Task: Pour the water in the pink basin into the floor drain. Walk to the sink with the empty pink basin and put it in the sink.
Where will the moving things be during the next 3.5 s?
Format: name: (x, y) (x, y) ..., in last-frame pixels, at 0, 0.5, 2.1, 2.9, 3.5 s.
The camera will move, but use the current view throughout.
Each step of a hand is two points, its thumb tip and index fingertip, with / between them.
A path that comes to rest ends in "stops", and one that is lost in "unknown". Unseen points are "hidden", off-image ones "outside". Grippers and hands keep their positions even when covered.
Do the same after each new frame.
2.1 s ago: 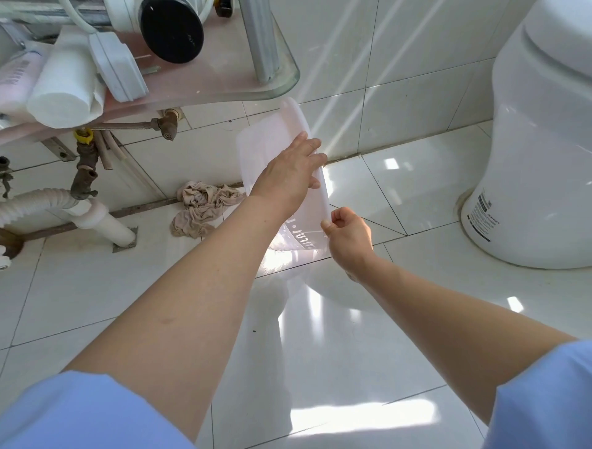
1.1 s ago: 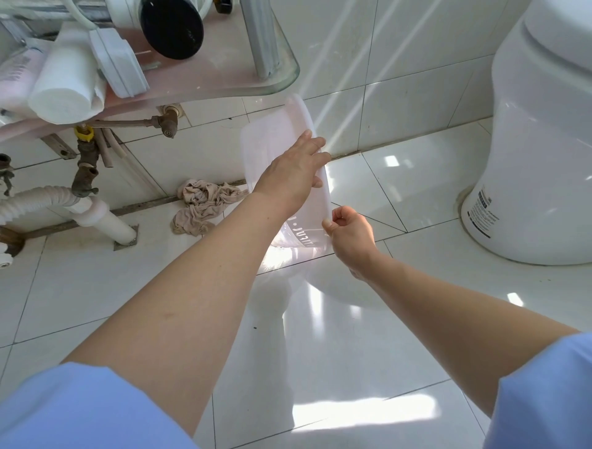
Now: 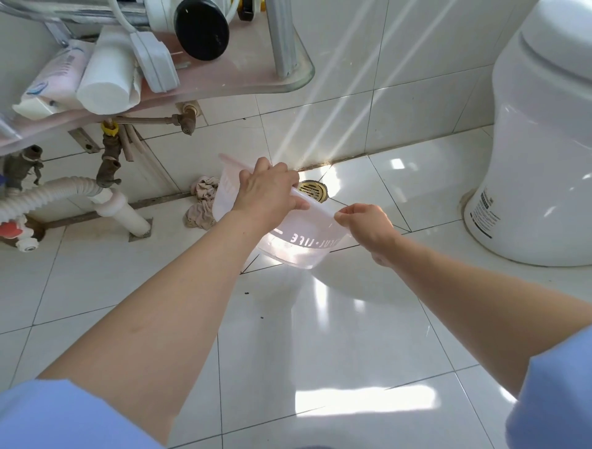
translucent pink plastic basin: (280, 220) (273, 235) (278, 254) (280, 257) (280, 261)
left hand: (309, 199)/(294, 184) (297, 236)/(276, 224) (249, 271)/(240, 226) (247, 279)/(246, 226) (248, 288)/(239, 240)
right hand: (336, 212)/(335, 218) (325, 229)/(334, 236) (325, 271)/(348, 242) (334, 283)/(329, 254) (334, 286)/(331, 257)

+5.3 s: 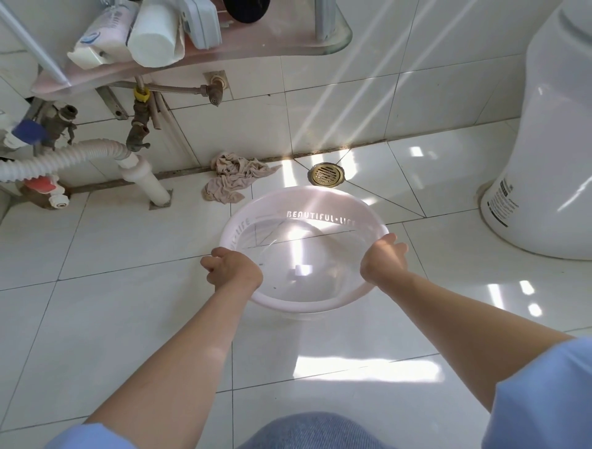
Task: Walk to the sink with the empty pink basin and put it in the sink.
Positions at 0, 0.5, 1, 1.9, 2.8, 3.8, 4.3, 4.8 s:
translucent pink plastic basin: (302, 250) (300, 245) (277, 231) hidden hidden hidden hidden hidden
left hand: (247, 280)/(212, 258) (228, 281)/(204, 265) (177, 310)/(133, 296) unknown
right hand: (374, 261)/(392, 240) (383, 244)/(392, 222) (397, 213)/(399, 180) unknown

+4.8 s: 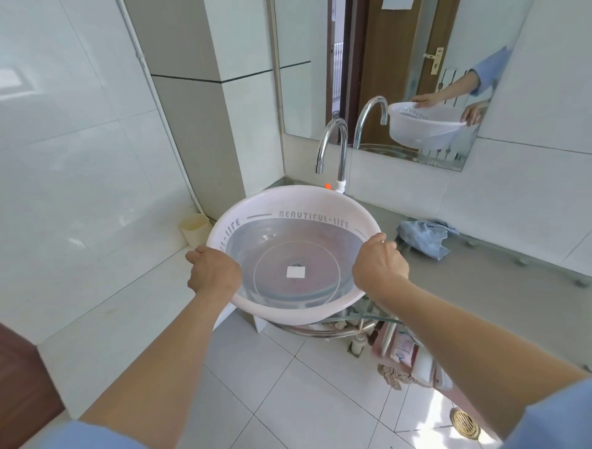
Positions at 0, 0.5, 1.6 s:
translucent pink plastic basin: (294, 255) (298, 236) (293, 252)
left hand: (225, 267)/(202, 257) (237, 245)/(221, 238) (248, 256)/(233, 248)
right hand: (367, 265)/(386, 236) (359, 246)/(375, 218) (341, 261)/(352, 243)

